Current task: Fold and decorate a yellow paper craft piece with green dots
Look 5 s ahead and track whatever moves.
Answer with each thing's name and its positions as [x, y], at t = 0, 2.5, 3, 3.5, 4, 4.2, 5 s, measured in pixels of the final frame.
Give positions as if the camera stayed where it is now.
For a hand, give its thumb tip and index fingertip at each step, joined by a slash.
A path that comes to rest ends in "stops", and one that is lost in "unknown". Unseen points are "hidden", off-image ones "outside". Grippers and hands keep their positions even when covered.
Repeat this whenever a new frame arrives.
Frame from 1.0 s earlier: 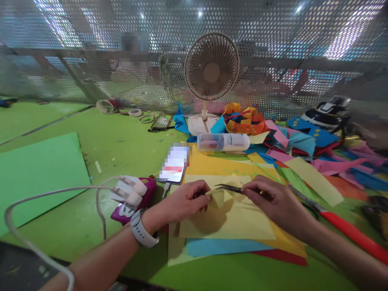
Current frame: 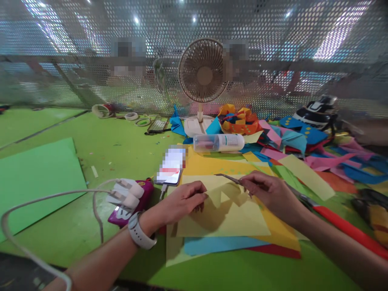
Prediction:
small pale yellow paper craft piece with green dots: [224, 194] [221, 192] [220, 189] [238, 186] [236, 183] [237, 186] [238, 187]
yellow hot glue gun: [380, 220] [360, 207] [253, 221] [301, 230] [282, 211] [271, 217] [263, 216]
left hand: [210, 196]/[207, 203] [202, 194]/[206, 199] [205, 189]/[204, 198] [222, 183]/[222, 191] stops
right hand: [243, 181]/[241, 188] [348, 221]/[332, 200] [264, 240]/[251, 227] [284, 243]/[267, 211] [269, 229]/[264, 213] [267, 237]/[263, 223] [256, 233]/[259, 225]

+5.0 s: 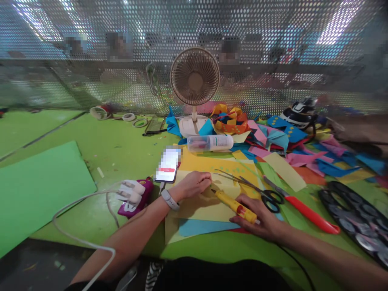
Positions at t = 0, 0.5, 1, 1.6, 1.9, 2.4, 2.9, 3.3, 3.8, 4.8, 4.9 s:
yellow hot glue gun: [236, 207] [236, 207] [235, 207] [235, 205] [235, 206] [235, 206] [235, 206] [235, 209] [292, 197] [332, 200] [348, 211]
right hand: [233, 219]/[237, 213] [232, 219]/[237, 214] [232, 217]/[237, 214] [232, 216]/[236, 212] [232, 216]/[236, 213] [232, 216]/[236, 213] [231, 216]/[236, 213] [233, 221]/[238, 215] [292, 204]/[294, 193] [308, 191]/[309, 187] [269, 185]/[270, 179]

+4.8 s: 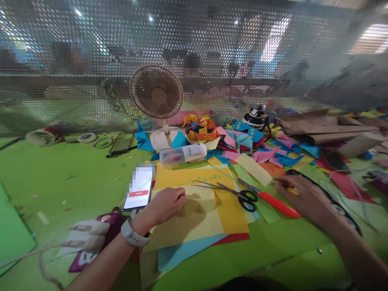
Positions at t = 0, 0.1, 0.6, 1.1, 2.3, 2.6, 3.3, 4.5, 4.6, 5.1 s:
small pale yellow paper craft piece with green dots: [200, 196] [200, 196] [198, 198] [196, 198] [198, 197] [198, 196] [198, 197] [197, 195] [195, 195] [194, 202]
metal tweezers: [209, 187] [209, 187] [212, 181] [204, 171] [219, 181] [220, 180] [219, 184] [221, 178] [223, 179] [221, 203]
yellow hot glue gun: [293, 191] [305, 197] stops
left hand: [185, 196]/[180, 206] [185, 197]/[181, 206] [181, 202]/[181, 212] [181, 204]/[178, 214] [181, 203]/[180, 212] [181, 203]/[180, 212] [181, 203]/[180, 212] [181, 202]/[179, 212] [180, 201]/[179, 211] [179, 212]/[180, 212]
right hand: [275, 187]/[275, 182] [244, 189]/[244, 182] [222, 180]/[224, 183] [195, 172]/[197, 176] [210, 182]/[207, 182] [211, 180]/[208, 181] [211, 184]/[206, 184] [212, 179]/[210, 179] [213, 180]/[210, 180] [208, 205]/[202, 206]

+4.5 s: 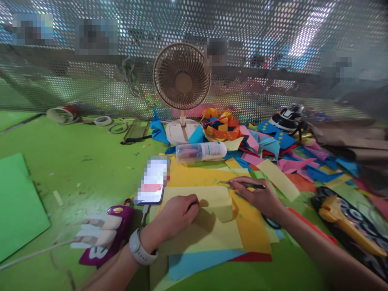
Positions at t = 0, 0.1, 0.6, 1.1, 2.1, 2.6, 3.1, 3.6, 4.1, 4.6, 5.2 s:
small pale yellow paper craft piece with green dots: [216, 200] [214, 199] [213, 208] [213, 207] [212, 202] [214, 201] [213, 201] [213, 200] [217, 209] [219, 223] [219, 222]
metal tweezers: [242, 184] [246, 186] [248, 220] [240, 209] [241, 199] [241, 198] [240, 199] [240, 199] [242, 199] [244, 216] [244, 219]
left hand: [197, 204]/[195, 215] [197, 204]/[195, 215] [196, 217]/[197, 217] [197, 216]/[197, 213] [199, 211]/[197, 210] [202, 211]/[199, 208] [203, 212]/[198, 209] [206, 210]/[199, 211] [212, 222]/[203, 220] [213, 227]/[206, 221] [214, 228]/[205, 228]
right hand: [235, 185]/[231, 184] [237, 187]/[233, 186] [236, 219]/[229, 219] [238, 210]/[233, 208] [235, 196]/[230, 193] [236, 196]/[232, 193] [235, 197]/[231, 194] [234, 197]/[231, 196] [232, 202]/[222, 194] [224, 215]/[215, 210] [224, 217]/[215, 212]

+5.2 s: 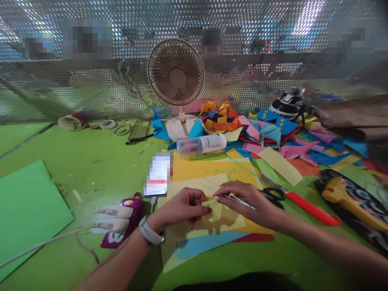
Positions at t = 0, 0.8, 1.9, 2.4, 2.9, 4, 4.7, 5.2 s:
small pale yellow paper craft piece with green dots: [218, 207] [215, 187] [210, 192] [208, 191] [206, 188] [208, 190] stops
metal tweezers: [240, 201] [237, 185] [243, 190] stops
yellow hot glue gun: [348, 201] [348, 201] hidden hidden [290, 185] [234, 201] [288, 193] [324, 188]
left hand: [214, 212]/[207, 213] [207, 190]/[207, 192] [197, 199]/[195, 198] [197, 198]/[196, 198] [194, 195]/[195, 195] [198, 197]/[200, 197] stops
right hand: [222, 201]/[215, 198] [223, 184]/[217, 181] unknown

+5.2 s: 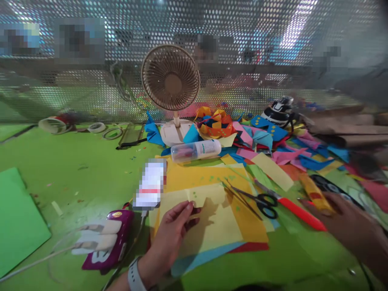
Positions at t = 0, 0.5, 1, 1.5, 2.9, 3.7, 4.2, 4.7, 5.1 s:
metal tweezers: [245, 203] [245, 203] [239, 192] [231, 171] [228, 174] [229, 173] [230, 173] [223, 173] [222, 173]
yellow hot glue gun: [315, 195] [335, 204] [332, 209] stops
right hand: [307, 208]/[314, 200] [318, 207]/[319, 202] [254, 203]/[255, 201] [238, 171]/[233, 169] [223, 174]/[220, 176] [223, 176]/[220, 178] [224, 175]/[222, 180] [219, 175]/[215, 175] [218, 175]/[215, 176]

